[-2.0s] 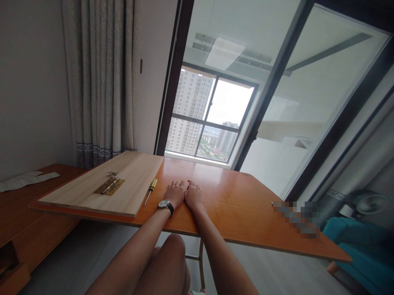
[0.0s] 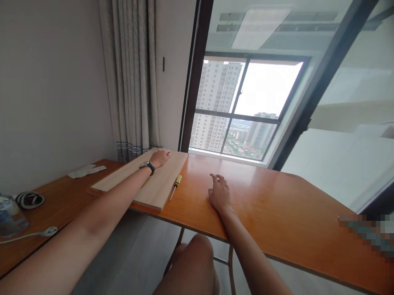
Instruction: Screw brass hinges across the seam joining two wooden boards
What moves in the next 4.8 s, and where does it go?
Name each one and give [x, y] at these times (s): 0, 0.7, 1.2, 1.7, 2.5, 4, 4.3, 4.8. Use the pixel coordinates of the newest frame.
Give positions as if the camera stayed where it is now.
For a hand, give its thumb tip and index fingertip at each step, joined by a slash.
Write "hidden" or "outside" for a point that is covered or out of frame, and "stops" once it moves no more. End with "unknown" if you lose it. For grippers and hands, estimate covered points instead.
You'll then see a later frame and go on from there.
pair of light wooden boards: [150, 178] [151, 176] [151, 175] [158, 177] [203, 187] [228, 193] stops
brass hinge: [139, 179] [139, 179] [139, 179] [139, 179] [139, 179] [232, 197] [231, 194] [232, 172]
yellow-handled screwdriver: [176, 185] [176, 185] [176, 185] [185, 185] [241, 194] hidden [261, 187] [261, 187]
left hand: [170, 155]/[171, 157] [134, 168]/[131, 164] unknown
right hand: [214, 190]/[212, 176] [201, 190]/[197, 182] [175, 184]/[176, 176] [181, 187]/[180, 184] [238, 201]/[234, 195] [237, 216]/[228, 192] [239, 213]/[235, 200] [239, 174]/[239, 175]

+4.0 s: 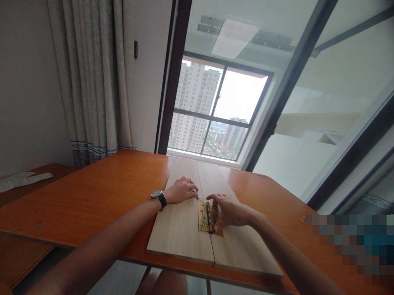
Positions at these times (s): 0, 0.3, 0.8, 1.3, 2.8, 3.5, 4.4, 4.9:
brass hinge: [209, 218] [207, 217] [210, 183] [213, 186] [217, 187] [213, 186] [213, 183] [210, 183]
left hand: [197, 195]/[198, 193] [200, 200]/[203, 199] [204, 191]/[207, 186] [204, 188]/[201, 188] [210, 196]/[213, 198] [207, 194]/[210, 184] [209, 191]/[214, 194] [207, 185]/[213, 197]
right hand: [215, 233]/[206, 201] [216, 231]/[212, 212] [217, 181]/[217, 182] [211, 191]/[216, 198] [205, 196]/[210, 189] [209, 195]/[209, 185] [213, 187]/[213, 189] [212, 187]/[214, 194]

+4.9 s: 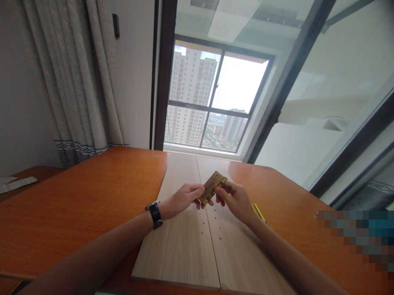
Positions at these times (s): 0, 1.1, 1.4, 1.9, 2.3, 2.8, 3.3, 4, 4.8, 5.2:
brass hinge: [212, 188] [213, 188] [214, 186] [215, 187] [214, 188] [209, 188] [212, 197] [213, 197] [205, 193] [207, 189]
left hand: [207, 187]/[215, 199] [206, 196]/[210, 183] [207, 195]/[210, 183] [207, 195]/[210, 184] [206, 195]/[211, 184] [200, 182]/[205, 186] [204, 191]/[208, 194] [207, 192]/[208, 196] [204, 188]/[207, 200] [200, 177]/[207, 200]
right hand: [214, 187]/[216, 195] [211, 195]/[210, 183] [212, 193]/[212, 182] [212, 193]/[211, 183] [212, 193]/[211, 183] [209, 196]/[207, 189] [213, 193]/[208, 198] [219, 194]/[208, 195] [209, 198]/[210, 199] [211, 192]/[212, 197]

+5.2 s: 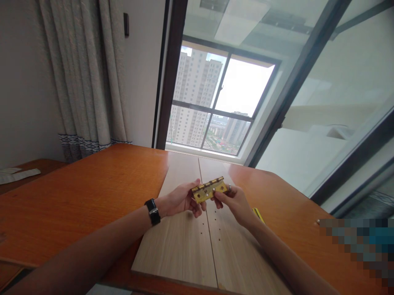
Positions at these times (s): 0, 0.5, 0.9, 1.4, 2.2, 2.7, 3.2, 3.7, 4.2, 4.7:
left hand: [202, 178]/[208, 200] [208, 188]/[204, 183] [211, 189]/[215, 197] [213, 194]/[217, 195] [210, 190]/[217, 195] [203, 182]/[198, 175] [205, 181]/[201, 174] [213, 196]/[206, 174] [210, 195]/[202, 170] [209, 191]/[202, 168]
right hand: [213, 193]/[214, 198] [214, 188]/[213, 193] [215, 186]/[218, 197] [211, 189]/[211, 194] [215, 202]/[210, 182] [208, 201]/[211, 183] [215, 196]/[200, 189] [209, 210]/[204, 180] [209, 209]/[202, 178] [211, 196]/[205, 176]

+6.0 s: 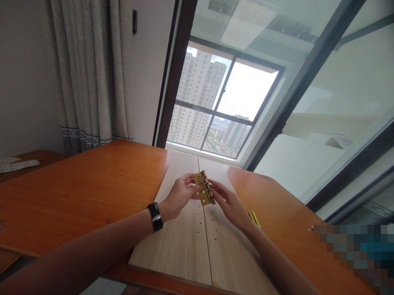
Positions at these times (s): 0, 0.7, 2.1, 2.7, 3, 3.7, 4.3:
brass hinge: [204, 188] [212, 190] [212, 196] [210, 200] [205, 195] [203, 190] [202, 196]
left hand: [207, 186]/[203, 179] [202, 185]/[207, 178] [209, 184]/[206, 185] [207, 183]/[209, 188] [204, 180]/[206, 183] [209, 187]/[203, 174] [208, 189]/[201, 173]
right hand: [212, 191]/[205, 180] [217, 194]/[206, 182] [214, 195]/[206, 197] [213, 190]/[202, 192] [210, 196]/[201, 193] [203, 199]/[201, 195] [202, 202]/[201, 200]

